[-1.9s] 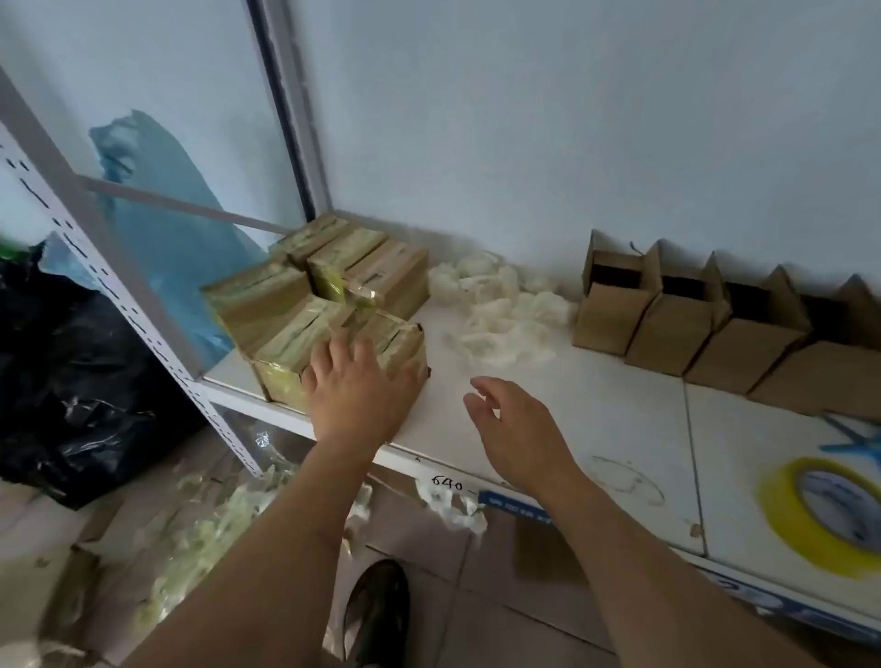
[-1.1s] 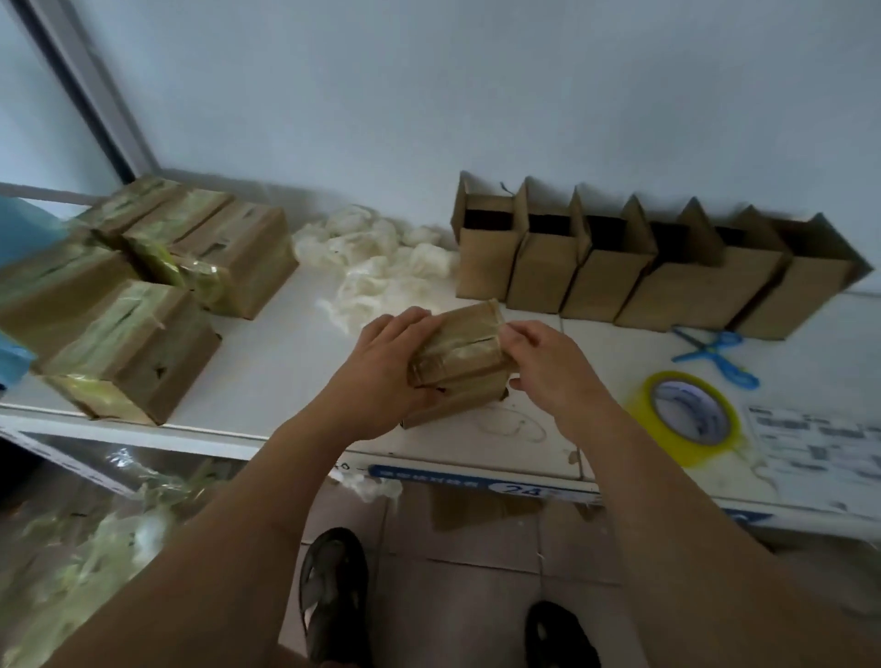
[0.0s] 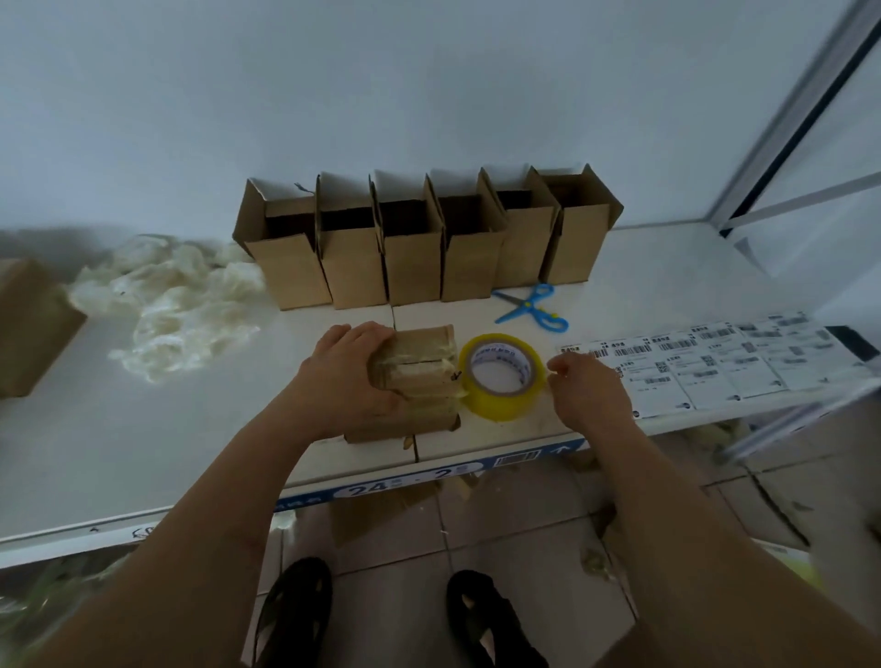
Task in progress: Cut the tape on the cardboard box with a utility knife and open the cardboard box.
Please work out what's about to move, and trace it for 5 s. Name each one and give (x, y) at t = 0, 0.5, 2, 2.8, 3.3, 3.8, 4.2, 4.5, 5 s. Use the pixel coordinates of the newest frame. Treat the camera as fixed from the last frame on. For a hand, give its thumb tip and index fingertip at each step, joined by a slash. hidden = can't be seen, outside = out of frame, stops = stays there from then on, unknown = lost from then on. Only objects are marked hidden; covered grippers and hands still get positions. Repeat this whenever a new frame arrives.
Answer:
worn taped cardboard box: (406, 384) (407, 382) (385, 379) (387, 379) (386, 379) (387, 379) (391, 376) (390, 387) (360, 381)
white utility knife: hidden hidden (473, 316) (475, 322) (476, 337) (492, 346) (472, 346) (454, 341) (478, 333)
left hand: (404, 397)/(394, 329) (403, 395)/(397, 325) (391, 377)/(385, 330) (393, 380)/(384, 330) (397, 378)/(382, 330) (394, 373)/(375, 323) (364, 339)/(375, 345) (372, 408)/(386, 362) (380, 400)/(354, 337)
right hand: (557, 372)/(548, 359) (557, 382)/(546, 383) (467, 306)/(459, 308) (465, 316)/(453, 312) (466, 330)/(454, 328) (485, 339)/(471, 340) (459, 338)/(453, 342) (441, 335)/(432, 334) (471, 321)/(457, 324)

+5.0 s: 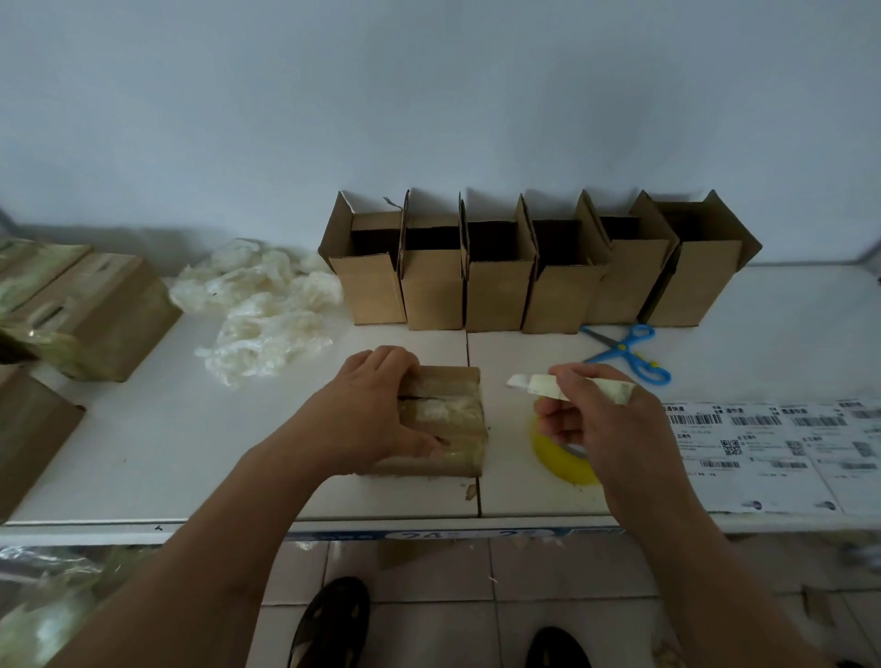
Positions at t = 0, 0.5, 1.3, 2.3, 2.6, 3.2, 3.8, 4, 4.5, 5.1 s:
worn taped cardboard box: (428, 421) (429, 419) (430, 421) (407, 431) (401, 433) (405, 426) (386, 409) (387, 413) (383, 421) (372, 431)
white utility knife: (571, 388) (544, 388) (541, 410) (415, 365) (388, 369) (500, 395) (543, 385) (513, 420) (487, 446) hidden
left hand: (448, 449)/(427, 370) (442, 447)/(426, 349) (444, 443)/(425, 350) (384, 432)/(372, 347) (381, 429)/(375, 349) (380, 424)/(371, 346) (369, 415)/(350, 335) (372, 423)/(355, 348) (361, 404)/(349, 361) (361, 388)/(331, 389)
right hand: (563, 373)/(546, 374) (533, 376)/(519, 372) (531, 401)/(519, 401) (401, 366)/(394, 371) (376, 368)/(370, 374) (487, 395)/(486, 421) (537, 379)/(521, 374) (491, 419)/(480, 405) (474, 484)/(478, 449) (415, 372)/(424, 371)

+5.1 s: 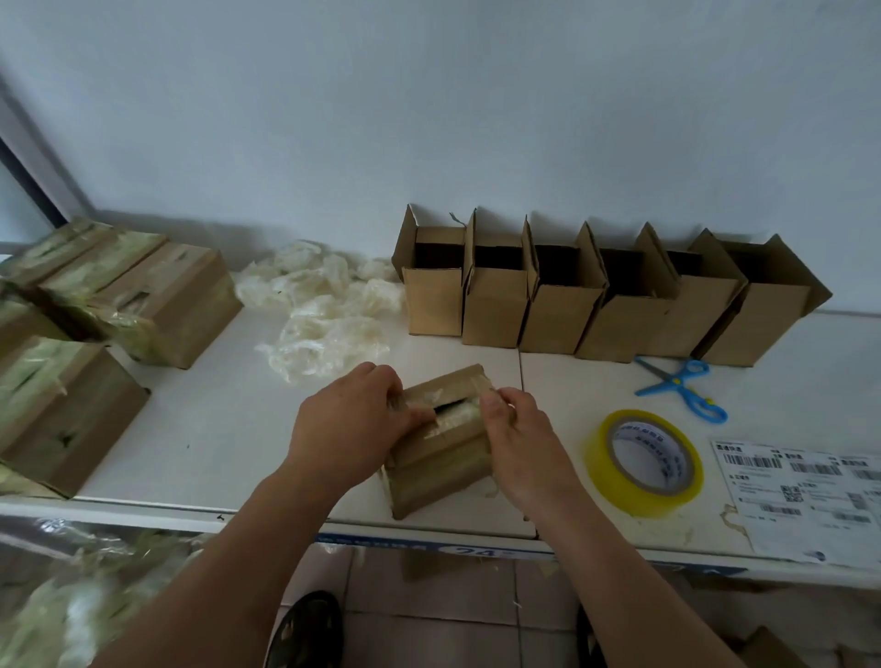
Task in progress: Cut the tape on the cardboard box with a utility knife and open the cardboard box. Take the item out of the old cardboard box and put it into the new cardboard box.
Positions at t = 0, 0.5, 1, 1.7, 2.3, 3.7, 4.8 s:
worn taped cardboard box: (440, 441) (426, 441) (426, 433) (429, 433) (406, 430) (362, 405) (338, 383)
left hand: (436, 397)/(403, 395) (374, 361)/(372, 407) (352, 371)/(355, 379) (421, 400)/(419, 422) (361, 375)/(375, 411) (329, 432)/(305, 331) (753, 278)/(732, 281)
right hand: (489, 387)/(489, 386) (437, 375)/(476, 376) (484, 384)/(478, 368) (454, 390)/(461, 382) (441, 388)/(450, 382) (419, 336)/(419, 348) (822, 264)/(832, 284)

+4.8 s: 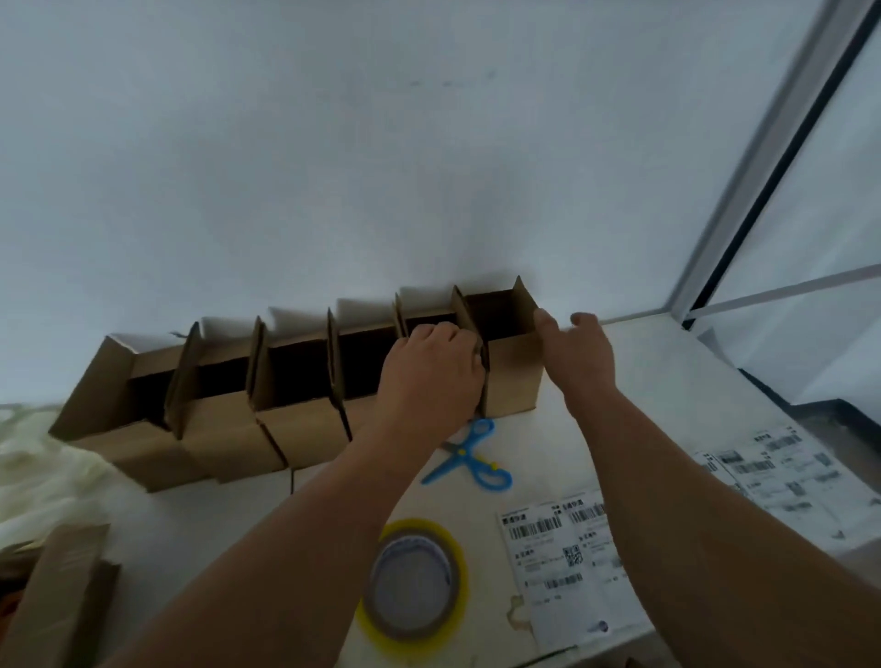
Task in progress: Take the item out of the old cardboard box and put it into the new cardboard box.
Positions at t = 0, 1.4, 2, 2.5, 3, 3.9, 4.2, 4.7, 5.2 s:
worn taped cardboard box: (48, 599) (48, 599) (80, 604) (110, 599) (125, 609) (150, 619) (133, 612) (115, 626) (80, 645)
new open cardboard box: (504, 348) outside outside outside stops
small orange product box: (8, 606) (8, 606) (8, 606) (8, 606) (8, 606) hidden hidden hidden outside
left hand: (472, 347)/(465, 349) outside/(65, 603) outside outside outside outside outside outside outside
right hand: (542, 310)/(566, 319) (335, 556)/(342, 560) (211, 626)/outside (67, 562)/(145, 499) outside outside/(32, 612) outside/(8, 611) outside/(32, 616) outside/(20, 640)

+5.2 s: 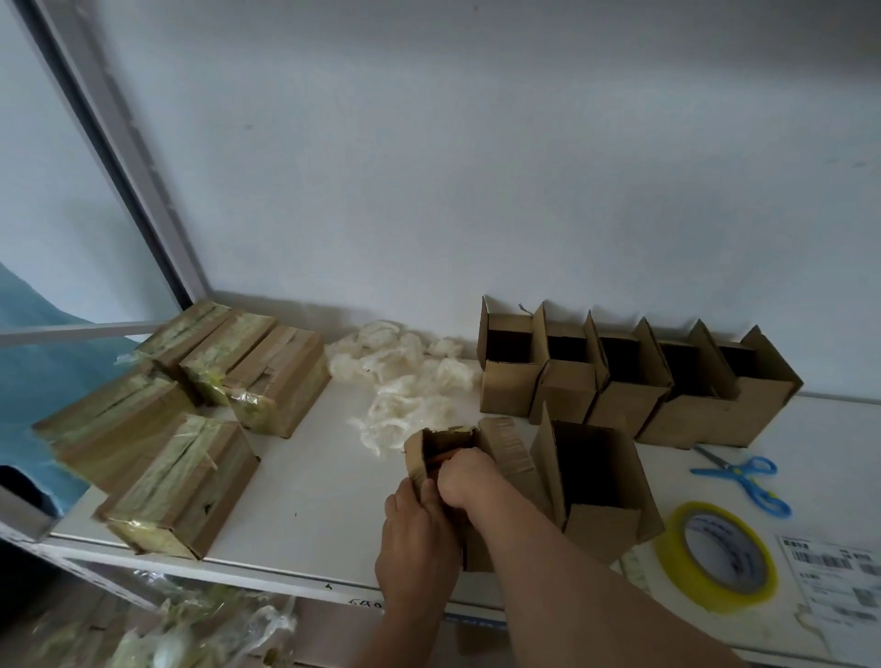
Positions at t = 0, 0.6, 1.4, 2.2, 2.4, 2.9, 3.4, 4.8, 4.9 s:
worn taped cardboard box: (468, 493) (443, 486) (391, 474) (375, 474) stops
new open cardboard box: (599, 485) (599, 485) (599, 485) (598, 514) (598, 513) (570, 510) (566, 516) (542, 527) (542, 527)
small orange product box: (443, 459) (432, 444) (541, 447) (620, 448) (620, 457) (591, 492) (583, 505) (541, 502) (541, 502)
left hand: (422, 476)/(430, 488) (411, 467)/(390, 461) (366, 462)/(342, 440) (551, 448)/(543, 451) (539, 451)/(548, 472) (508, 460)/(514, 478) (506, 470)/(515, 484) (459, 426)/(463, 433) (435, 420)/(437, 425)
right hand: (446, 474)/(448, 474) (441, 424)/(451, 417) (565, 417)/(562, 411) (639, 417)/(648, 412) (623, 430)/(639, 428) (601, 453)/(611, 446) (589, 466)/(598, 465) (524, 397)/(523, 417) (491, 385)/(490, 400)

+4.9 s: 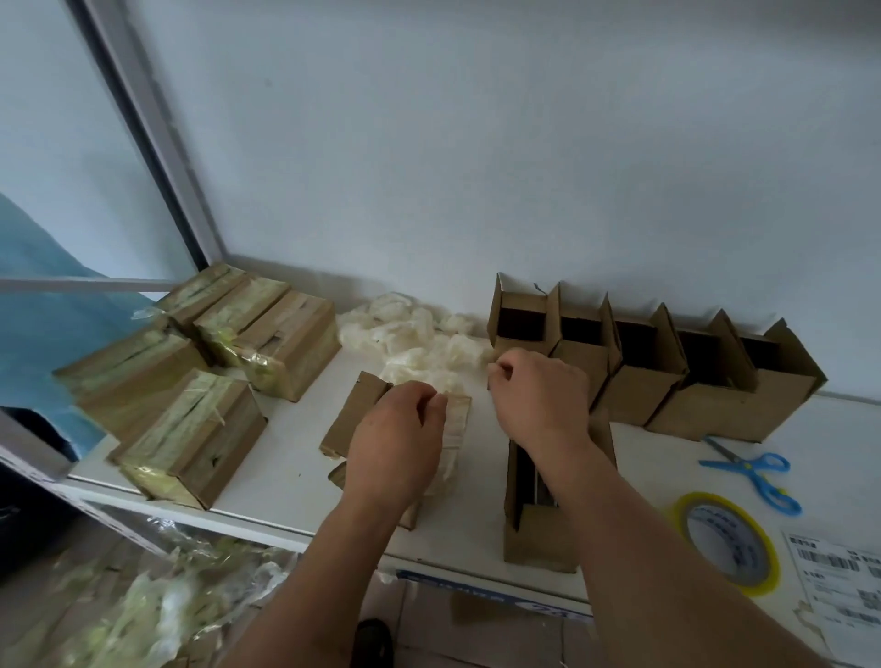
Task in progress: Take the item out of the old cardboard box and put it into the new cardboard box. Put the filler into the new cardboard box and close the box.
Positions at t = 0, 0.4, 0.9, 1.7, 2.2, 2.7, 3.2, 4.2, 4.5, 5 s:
worn taped cardboard box: (379, 441) (410, 448) (396, 441) (336, 434) (349, 445) stops
new open cardboard box: (542, 503) (542, 503) (542, 503) (542, 503) (542, 503) (542, 503) (542, 503) (548, 483) (544, 477) (544, 477)
wad of white plastic filler: hidden hidden (419, 370) (432, 355) (498, 346) (526, 373) (549, 439) (520, 452) (526, 462) (517, 475)
left hand: (438, 388)/(440, 394) (426, 389)/(428, 388) (435, 438)/(407, 442) (400, 372)/(394, 369) (452, 338)/(466, 329) (514, 371)/(507, 357) (526, 413)/(512, 429) (496, 424)/(500, 449) (488, 419)/(491, 441) (491, 403)/(493, 433)
right hand: (497, 358)/(495, 373) (425, 362)/(447, 368) (427, 373)/(445, 372) (458, 328)/(456, 331) (525, 339)/(520, 327) (535, 362)/(514, 374) (553, 425)/(563, 425) (535, 471)/(536, 469) (537, 430)/(517, 433) (513, 414)/(499, 420)

